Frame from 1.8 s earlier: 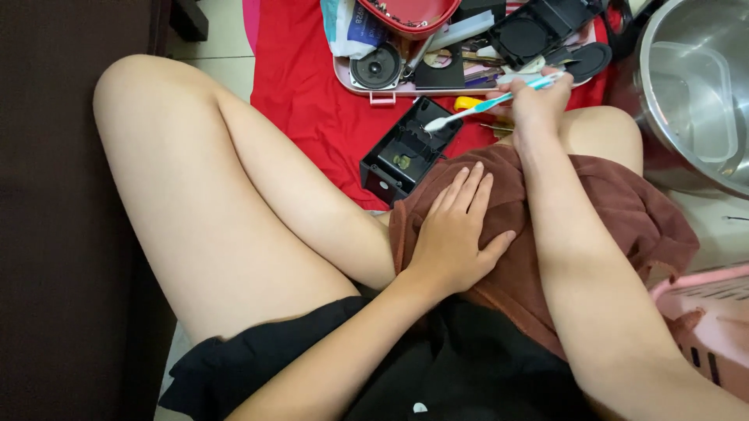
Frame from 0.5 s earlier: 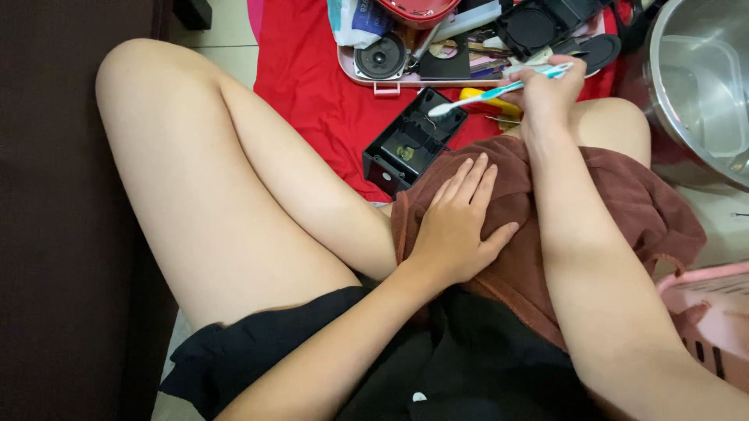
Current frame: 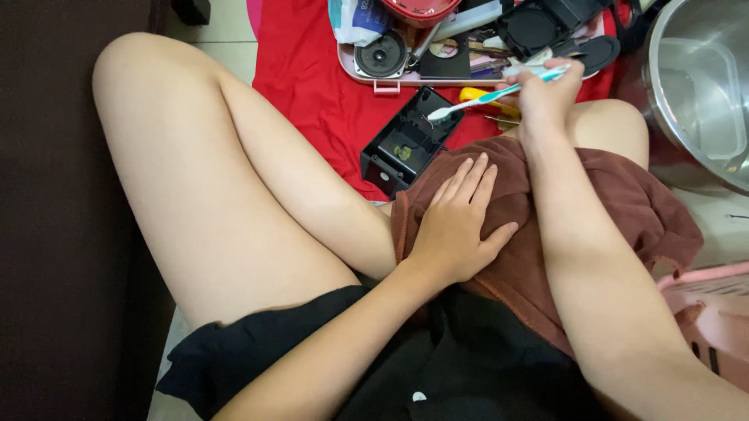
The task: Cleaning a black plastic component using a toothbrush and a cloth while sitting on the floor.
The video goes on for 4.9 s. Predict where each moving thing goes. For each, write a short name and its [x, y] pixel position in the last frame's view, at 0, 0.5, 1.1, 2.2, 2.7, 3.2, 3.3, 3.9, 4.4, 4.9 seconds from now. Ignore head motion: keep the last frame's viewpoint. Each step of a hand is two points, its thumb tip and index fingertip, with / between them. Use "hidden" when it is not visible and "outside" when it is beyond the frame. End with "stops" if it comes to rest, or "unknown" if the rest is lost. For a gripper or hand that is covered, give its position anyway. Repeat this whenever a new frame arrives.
white and teal toothbrush: [495, 95] [494, 93] [488, 97] [486, 100] [495, 96] [514, 96] [512, 90] [502, 98] [515, 101] [505, 101]
black plastic casing: [411, 140] [411, 140] [411, 140] [411, 140] [413, 135] [416, 136] [414, 133] [413, 133] [423, 140] [427, 142]
left hand: [511, 226]/[494, 166] [512, 226]/[495, 165] [514, 226]/[497, 165] [433, 176]/[366, 141] [418, 166]/[357, 160] [424, 165]/[357, 156] [424, 166]/[357, 156] [425, 167]/[358, 153] [428, 170]/[367, 148] [425, 171]/[373, 147]
right hand: [516, 79]/[543, 56] [517, 75]/[542, 59] [511, 73]/[531, 59] [517, 75]/[533, 60] [523, 68]/[527, 60] [531, 68]/[555, 61] [523, 69]/[543, 60] [530, 68]/[539, 62] [538, 69]/[540, 65] [544, 64]/[528, 68]

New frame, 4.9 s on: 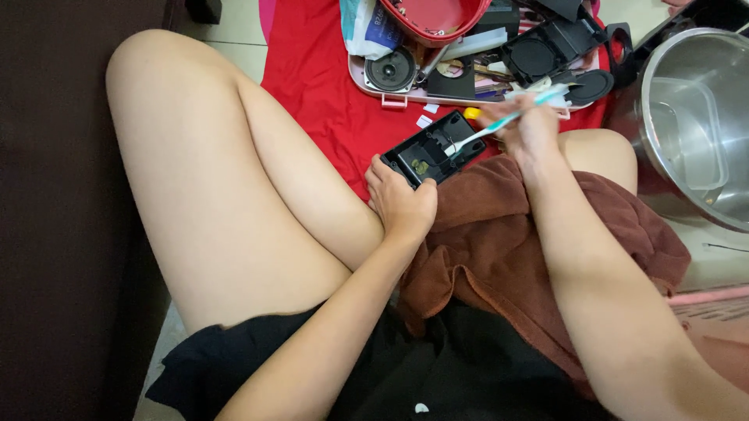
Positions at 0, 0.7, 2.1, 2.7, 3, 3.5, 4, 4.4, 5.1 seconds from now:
white and teal toothbrush: [503, 122] [500, 116] [506, 106] [506, 110] [468, 116] [448, 153] [453, 159] [459, 157] [459, 150]
black plastic casing: [433, 153] [435, 150] [435, 151] [434, 150] [440, 147] [444, 138] [441, 136] [439, 135] [435, 140]
left hand: [426, 182]/[376, 155] [427, 180]/[380, 154] [426, 182]/[381, 155] [419, 167]/[382, 155] [377, 155]/[400, 152] [379, 152]/[397, 150] [395, 149]/[392, 150] [406, 151]/[391, 151] [403, 152]/[391, 154]
right hand: [541, 91]/[526, 93] [536, 84]/[518, 88] [541, 83]/[519, 94] [541, 79]/[522, 93] [488, 90]/[485, 97] [426, 138]/[419, 159] [439, 144]/[432, 148] [448, 141]/[427, 166] [499, 117]/[444, 162]

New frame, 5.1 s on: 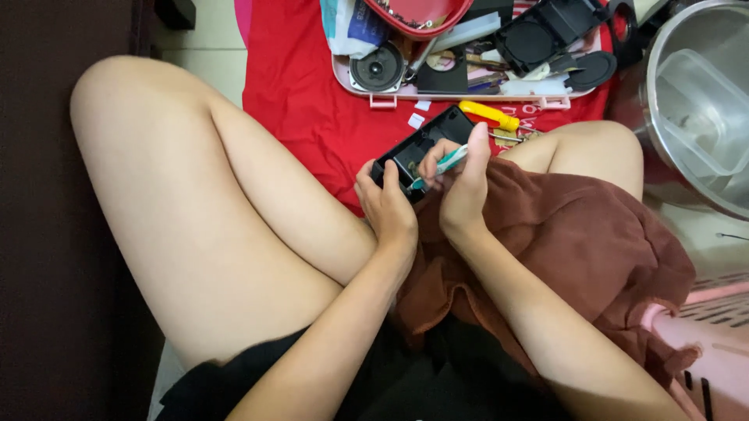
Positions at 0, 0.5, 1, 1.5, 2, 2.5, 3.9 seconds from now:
white and teal toothbrush: [445, 163] [462, 153] [464, 170] [477, 181] [433, 196] [435, 184] [433, 175]
black plastic casing: [421, 149] [428, 152] [423, 157] [433, 163] [412, 167] [419, 168] [409, 171]
left hand: [389, 160]/[378, 160] [382, 174]/[374, 162] [382, 181]/[370, 168] [408, 190]/[379, 173] [399, 191]/[367, 179] [432, 212]/[424, 215] [448, 194]/[448, 221]
right hand: [485, 126]/[430, 175] [540, 127]/[452, 147] [556, 149]/[460, 160] [573, 159]/[470, 177] [462, 149]/[437, 202] [471, 137]/[434, 187] [440, 139]/[423, 164]

